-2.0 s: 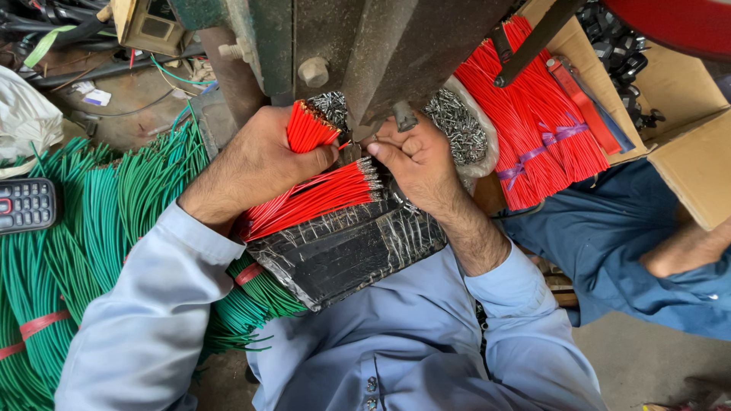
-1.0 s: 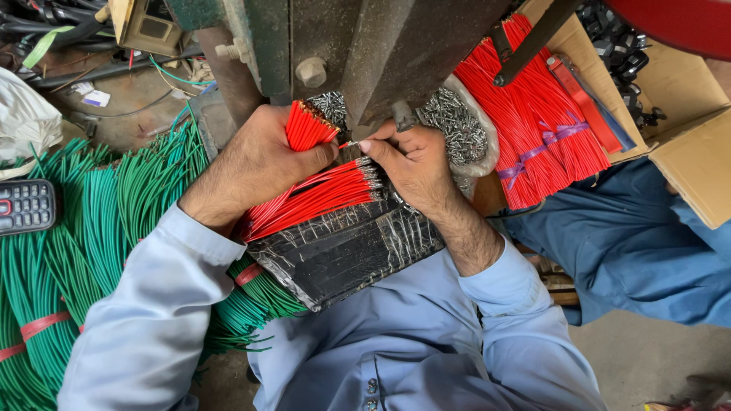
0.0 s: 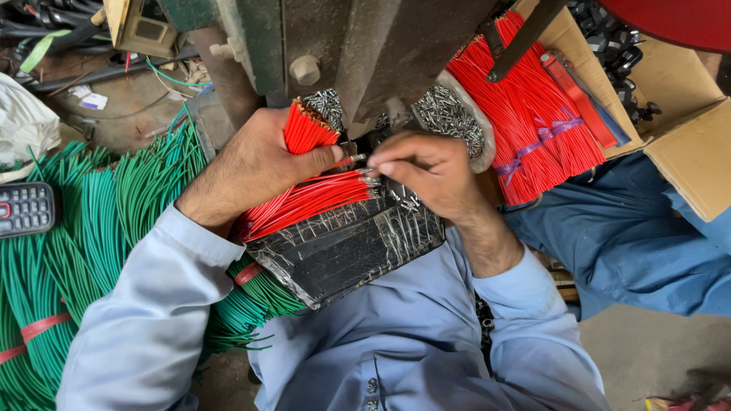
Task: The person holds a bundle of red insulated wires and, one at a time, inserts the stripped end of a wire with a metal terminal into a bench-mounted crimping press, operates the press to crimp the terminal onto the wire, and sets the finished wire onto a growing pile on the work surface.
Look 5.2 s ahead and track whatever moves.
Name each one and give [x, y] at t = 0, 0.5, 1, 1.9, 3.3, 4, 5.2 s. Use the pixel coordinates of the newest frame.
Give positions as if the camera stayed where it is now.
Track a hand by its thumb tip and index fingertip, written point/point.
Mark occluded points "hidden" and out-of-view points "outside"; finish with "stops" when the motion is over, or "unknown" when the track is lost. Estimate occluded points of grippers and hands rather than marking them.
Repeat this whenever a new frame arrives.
small metal terminal: hidden [400, 194] [397, 192] [404, 168] [349, 140] hidden hidden
small metal terminal: hidden hidden hidden hidden hidden [390, 153] [350, 142]
right hand: [384, 168]/[376, 160] [403, 196]/[404, 186] [403, 190]/[400, 181] [410, 165]/[409, 148] [364, 148]/[360, 140] [401, 156]/[392, 149] [362, 143]/[359, 140]

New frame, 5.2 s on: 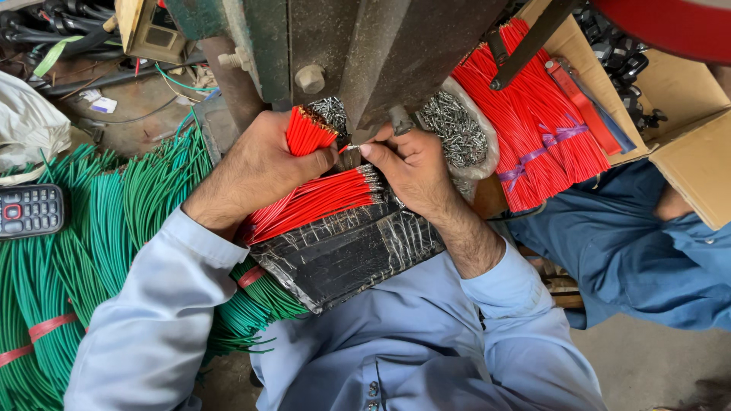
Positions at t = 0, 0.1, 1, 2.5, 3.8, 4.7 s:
left hand: [331, 156]/[332, 148] [330, 157]/[332, 151] [344, 164]/[337, 157] [338, 166]/[338, 158] [328, 157]/[329, 154] [341, 167]/[338, 157]
right hand: [366, 147]/[363, 145] [365, 147]/[363, 145] [385, 170]/[378, 163] [407, 176]/[406, 169] [367, 146]/[365, 145] [407, 187]/[409, 181]

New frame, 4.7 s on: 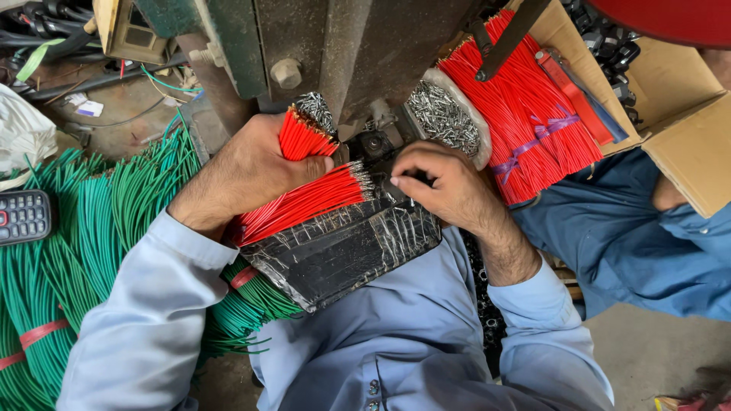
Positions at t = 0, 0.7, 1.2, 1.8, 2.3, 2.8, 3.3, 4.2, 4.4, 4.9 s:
small metal terminal: [393, 180] [350, 142] [344, 143] [340, 144] hidden hidden hidden hidden hidden hidden
small metal terminal: hidden hidden hidden hidden [414, 198] [399, 167] [348, 145] [343, 144] hidden hidden
left hand: [331, 164]/[328, 154] [321, 153]/[319, 150] [321, 153]/[318, 153] [319, 151]/[316, 155] [330, 158]/[323, 155] [327, 161]/[325, 153] [319, 158]/[323, 152] [323, 155]/[322, 151] [320, 151]/[317, 152] [325, 160]/[327, 152]
right hand: [400, 183]/[401, 177] [362, 140]/[363, 138] [357, 140]/[354, 139] [354, 146]/[353, 142] [419, 206]/[410, 191] [407, 173]/[408, 165] [377, 145]/[370, 139] [356, 146]/[357, 144] [356, 146]/[363, 151] [410, 186]/[406, 173]

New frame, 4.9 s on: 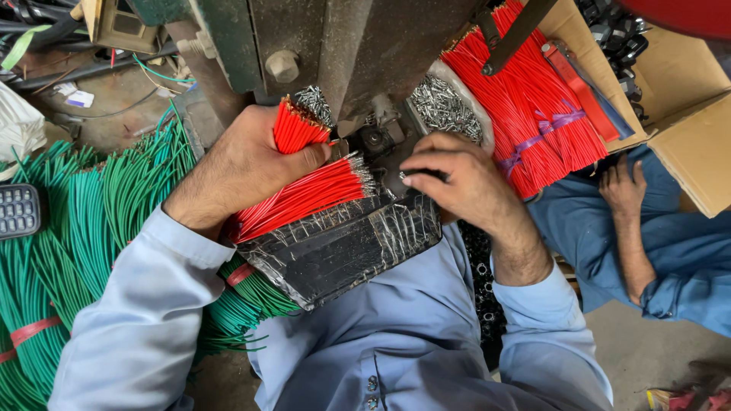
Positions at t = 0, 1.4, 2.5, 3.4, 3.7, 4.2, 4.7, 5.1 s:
small metal terminal: [403, 175] [345, 137] [342, 138] [340, 138] hidden hidden hidden hidden
small metal terminal: hidden hidden hidden hidden hidden hidden [379, 140] [348, 136]
left hand: [324, 155]/[326, 147] [320, 143]/[313, 141] [322, 146]/[315, 143] [322, 145]/[313, 139] [322, 149]/[319, 144] [328, 153]/[324, 146] [319, 152]/[320, 146] [321, 148]/[323, 139]
right hand: [410, 181]/[407, 168] [358, 135]/[360, 136] [355, 141]/[352, 136] [353, 137]/[350, 132] [363, 160]/[360, 151] [418, 185]/[416, 177] [390, 141]/[385, 134] [361, 137]/[361, 133]

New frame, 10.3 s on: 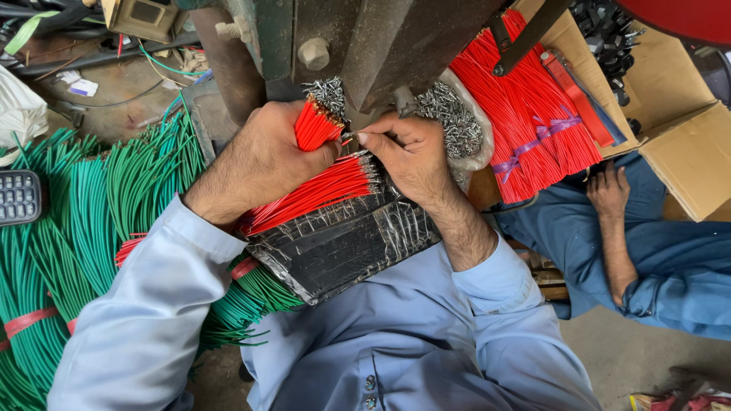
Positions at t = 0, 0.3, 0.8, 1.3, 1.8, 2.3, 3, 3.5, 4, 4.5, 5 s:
handful of metal terminals: hidden hidden hidden hidden hidden hidden [445, 126] [457, 121] [399, 176] [400, 183] [400, 183]
right hand: [363, 136]/[363, 133] [364, 136]/[362, 132] [364, 136]/[362, 132] [363, 135]/[362, 132] [364, 134]/[361, 131] [363, 136]/[365, 138] [441, 140]/[440, 118] [461, 119]/[457, 108] [406, 180]/[400, 173] [417, 160]/[410, 152] [411, 154]/[405, 144]

